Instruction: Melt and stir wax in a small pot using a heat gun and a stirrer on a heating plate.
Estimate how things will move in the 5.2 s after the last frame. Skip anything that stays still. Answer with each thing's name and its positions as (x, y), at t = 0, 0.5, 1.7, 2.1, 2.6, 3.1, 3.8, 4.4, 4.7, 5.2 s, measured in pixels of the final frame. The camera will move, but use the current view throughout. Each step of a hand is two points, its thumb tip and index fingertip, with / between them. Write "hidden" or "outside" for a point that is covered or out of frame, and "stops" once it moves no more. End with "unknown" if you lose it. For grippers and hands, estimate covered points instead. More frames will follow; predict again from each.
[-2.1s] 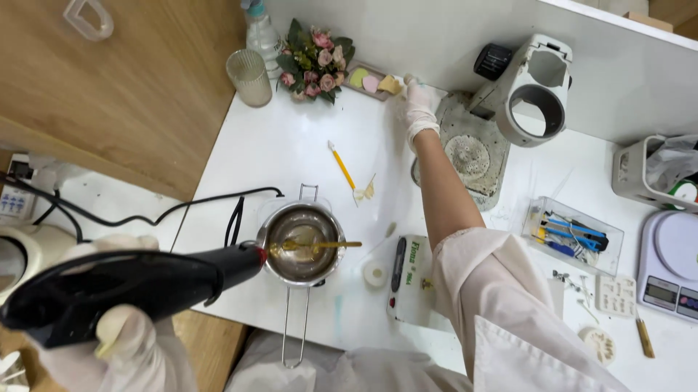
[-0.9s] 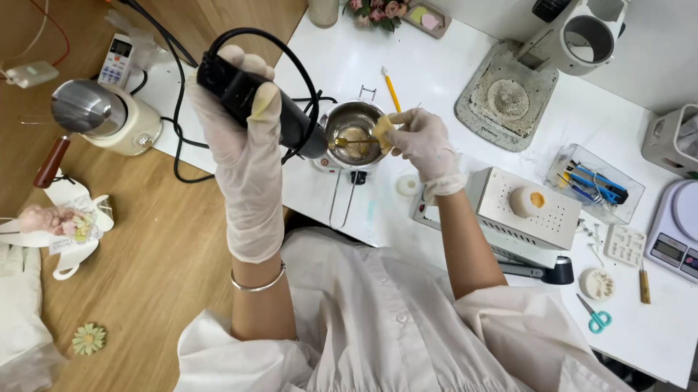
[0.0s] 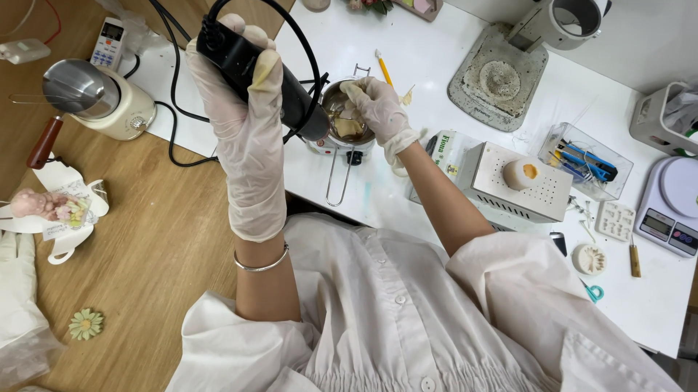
black heat gun: (265, 82) (262, 78) (289, 58) (240, 186) (229, 154) (217, 143) (224, 113) (233, 110) (227, 111) (223, 114)
pink wax piece: (422, 4) (422, 4) (422, 4) outside outside (393, 28) (269, 179) stops
gold stirring spoon: (347, 106) (362, 111) (379, 131) (379, 131) (379, 131) (379, 131) (368, 140) (346, 137) (347, 125) (348, 130)
left hand: (274, 68)/(236, 43) (244, 55)/(224, 39) (305, 60)/(254, 41) (173, 160)/(199, 157) (174, 161)/(161, 119) (222, 147)/(193, 113) (218, 81)/(190, 67) (229, 93)/(186, 67) (222, 102)/(183, 69) (236, 97)/(201, 83)
right hand: (347, 87)/(345, 91) (370, 109)/(368, 107) (467, 14)/(473, 15) (435, 19)/(443, 17) outside (419, 39)/(414, 38) (372, 144)/(389, 131) (348, 139)/(340, 133) (365, 124)/(353, 115) (364, 127)/(353, 121)

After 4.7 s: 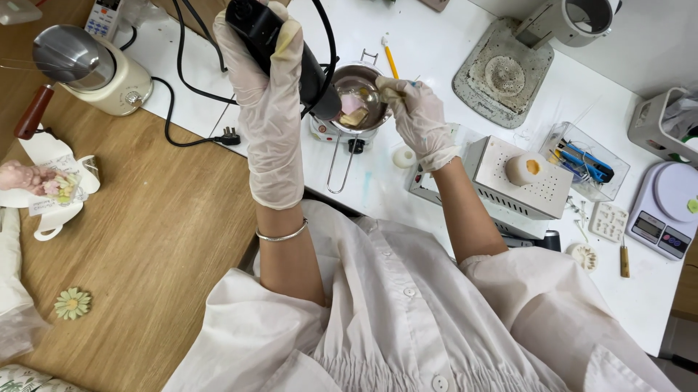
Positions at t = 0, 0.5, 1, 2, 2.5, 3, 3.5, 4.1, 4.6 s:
black heat gun: (284, 59) (282, 61) (298, 61) (293, 63) (288, 62) (281, 60) stops
left hand: (282, 48)/(248, 12) (296, 44)/(266, 27) (316, 44)/(287, 36) (311, 45)/(276, 32) (300, 40)/(270, 27) (288, 45)/(242, 20) (286, 47)/(244, 21) (286, 52)/(241, 27) (286, 48)/(248, 26)
right hand: (391, 95)/(380, 86) (389, 99)/(379, 93) (393, 99)/(379, 93) (380, 104)/(376, 101) (408, 84)/(398, 91) (400, 93)/(390, 92) (397, 84)/(390, 92) (392, 86)/(382, 96) (395, 89)/(382, 96)

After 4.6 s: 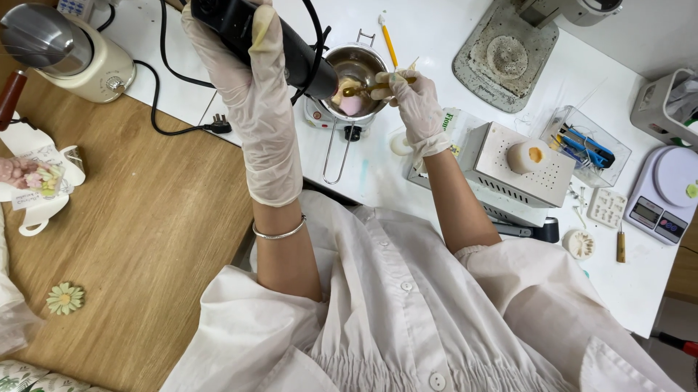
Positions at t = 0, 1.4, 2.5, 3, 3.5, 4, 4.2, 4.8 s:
black heat gun: (265, 41) (270, 39) (282, 43) (279, 42) (276, 39) (279, 41) (281, 42) (287, 43)
left hand: (274, 29)/(230, 3) (277, 24)/(235, 2) (294, 25)/outside (291, 17)/(256, 6) (285, 14)/outside (293, 18)/(253, 2) (295, 23)/(255, 6) (301, 29)/(265, 3)
right hand: (393, 73)/(379, 80) (375, 85)/(369, 86) (371, 82)/(367, 82) (371, 83)/(370, 91) (374, 88)/(365, 86) stops

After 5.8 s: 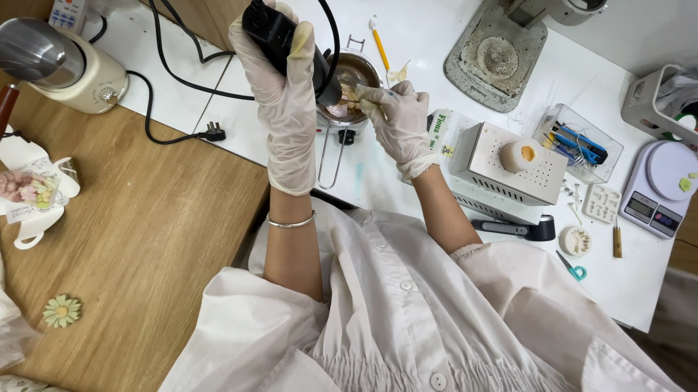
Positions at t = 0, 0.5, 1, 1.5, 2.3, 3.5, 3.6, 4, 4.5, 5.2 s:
gold stirring spoon: (360, 100) (362, 97) (372, 91) (369, 96) (364, 99) (367, 101) (365, 102) (361, 92) (363, 100) (361, 91)
right hand: (364, 104)/(362, 96) (359, 101)/(356, 95) (391, 93)/(382, 85) (373, 105)/(373, 91) (376, 104)/(367, 89) (371, 102)/(368, 96) (374, 105)/(368, 100) (373, 95)/(368, 87) (373, 93)/(370, 93) (372, 91)/(364, 86)

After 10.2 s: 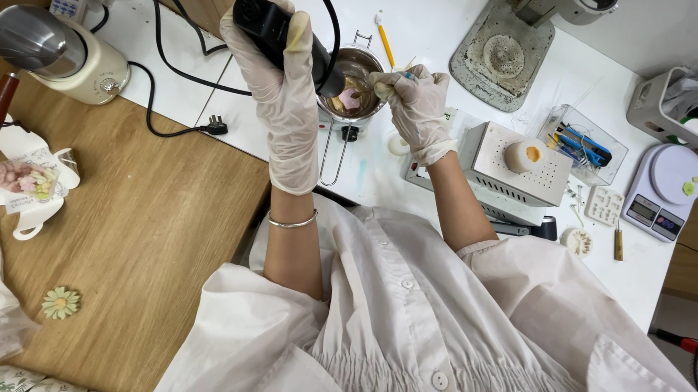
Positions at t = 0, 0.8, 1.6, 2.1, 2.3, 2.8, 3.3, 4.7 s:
gold stirring spoon: (370, 83) (362, 90) (366, 86) (368, 95) (366, 91) (361, 87) (362, 77) (356, 89)
right hand: (375, 86)/(375, 81) (368, 90)/(366, 87) (369, 92)/(367, 84) (376, 101)/(372, 93) (374, 92)/(370, 81) (369, 89)/(361, 81) (377, 78)/(368, 69) (362, 75)/(360, 80)

